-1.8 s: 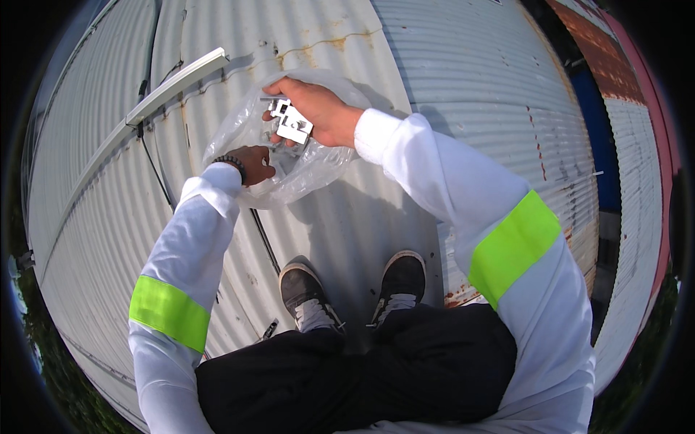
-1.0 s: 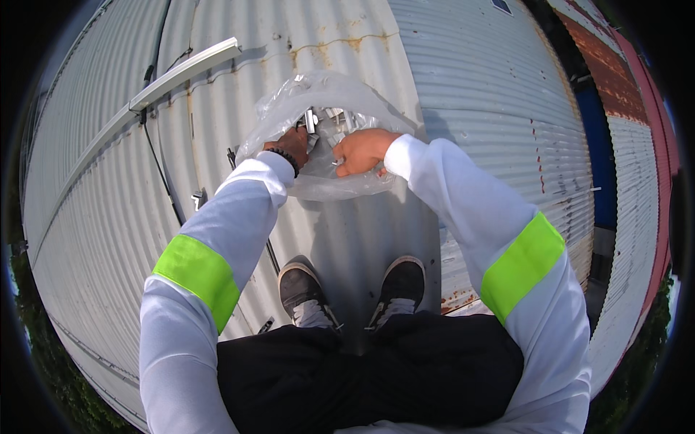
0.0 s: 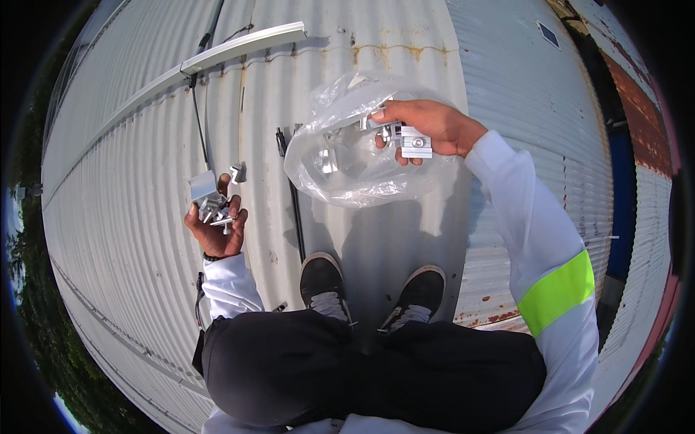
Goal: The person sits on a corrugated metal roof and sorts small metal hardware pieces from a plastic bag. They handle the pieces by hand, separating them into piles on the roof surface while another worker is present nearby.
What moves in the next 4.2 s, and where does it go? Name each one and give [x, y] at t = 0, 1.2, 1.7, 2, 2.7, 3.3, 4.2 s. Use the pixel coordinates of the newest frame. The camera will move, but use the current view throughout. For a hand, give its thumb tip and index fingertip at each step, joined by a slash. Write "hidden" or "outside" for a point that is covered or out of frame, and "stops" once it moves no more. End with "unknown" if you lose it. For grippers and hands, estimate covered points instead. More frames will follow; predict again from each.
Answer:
handful of aluminium clamps: [402, 138] [409, 185] [367, 181] hidden hidden hidden [272, 191]
handful of aluminium clamps: [213, 204] [242, 161] [207, 320] [263, 377] [268, 353] [267, 375] hidden
single aluminium clamp: [237, 174] [245, 159] hidden hidden hidden hidden hidden
left hand: [192, 203]/[214, 176] [255, 162]/[233, 158] [217, 324]/[209, 313] [269, 378]/[261, 369] [277, 360]/[265, 354] [275, 374]/[262, 374] [226, 172]/[274, 150]
right hand: [376, 117]/[374, 127] [388, 181]/[381, 182] [367, 191]/[367, 183] [360, 184]/[360, 181] [369, 194]/[367, 193] [376, 196]/[370, 193] [270, 204]/[251, 187]

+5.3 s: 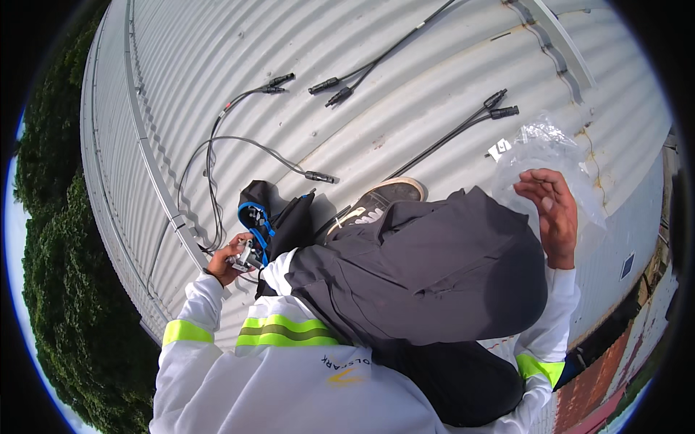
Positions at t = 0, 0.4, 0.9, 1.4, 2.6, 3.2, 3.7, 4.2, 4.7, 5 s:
clear plastic bag: [546, 179] [536, 193] [525, 174] [507, 176] [522, 153] [514, 139] [506, 142] [525, 130] [521, 147] [514, 165]
handful of aluminium clamps: hidden hidden hidden hidden hidden hidden hidden [554, 185] [543, 187] [539, 194]
left hand: [233, 250]/[245, 236] [250, 237]/[256, 227] [252, 202]/[248, 185] [481, 150]/[494, 134] [511, 153]/[539, 131] [518, 154]/[525, 142] [481, 138]/[486, 126] [548, 138]/[572, 126] [526, 158]/[541, 145] [512, 202]/[509, 182]
right hand: [545, 201]/[532, 174] [531, 200]/[529, 196] [571, 162]/[566, 156] [533, 215]/[532, 210] [568, 156]/[563, 151] [550, 162]/[548, 149] [541, 171]/[539, 160] [581, 139]/[577, 135] [549, 178]/[547, 167] [543, 208]/[539, 198]

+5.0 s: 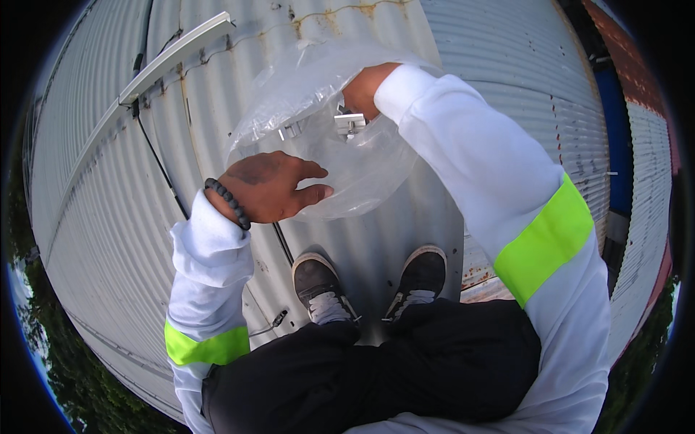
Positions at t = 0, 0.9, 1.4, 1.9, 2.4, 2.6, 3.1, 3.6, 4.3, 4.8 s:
clear plastic bag: [324, 132] [354, 143] [361, 152] [355, 153] [366, 155] [346, 147] [344, 139] [330, 131] [336, 169] [319, 178]
handful of aluminium clamps: hidden hidden hidden hidden hidden [321, 154] [335, 148] [331, 150] [329, 145] [299, 165]
handful of aluminium clamps: [349, 122] [368, 135] [365, 144] [368, 148] hidden hidden hidden [362, 122] [344, 138] [338, 163]
left hand: [322, 194]/[312, 176] [357, 231]/[371, 210] [368, 245]/[385, 228] [355, 253]/[370, 231] [351, 208]/[346, 180] [304, 173]/[296, 127] [329, 173]/[329, 126] [331, 171]/[324, 135] [315, 146]/[308, 122] [307, 173]/[295, 133]
right hand: [378, 109]/[370, 108] [341, 120]/[324, 105] [327, 125]/[309, 110] [331, 136]/[315, 114] [345, 122]/[325, 109] [356, 126]/[338, 115] [319, 111]/[297, 97] [310, 109]/[290, 96] [337, 157]/[329, 142] [354, 161]/[330, 141]

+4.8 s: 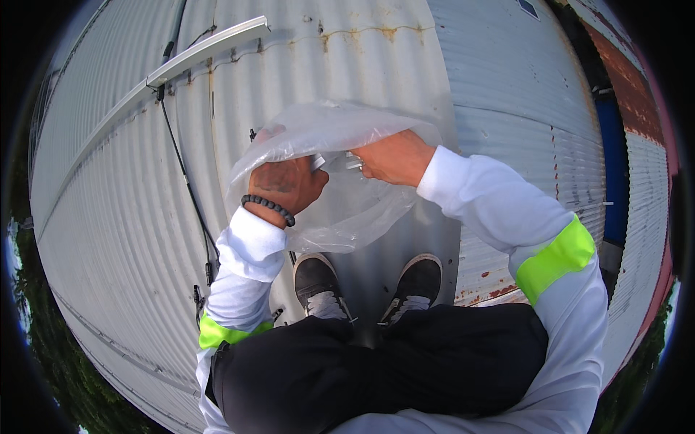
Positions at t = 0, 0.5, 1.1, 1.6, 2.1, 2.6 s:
clear plastic bag: [335, 176] [301, 177] [301, 177] hidden hidden hidden
handful of aluminium clamps: [317, 163] [248, 113] hidden hidden hidden hidden
handful of aluminium clamps: [354, 163] [425, 70] hidden hidden hidden hidden
left hand: [323, 171]/[318, 134] [212, 99]/[292, 48] unknown
right hand: [366, 165]/[347, 145] [433, 86]/[388, 38] unknown

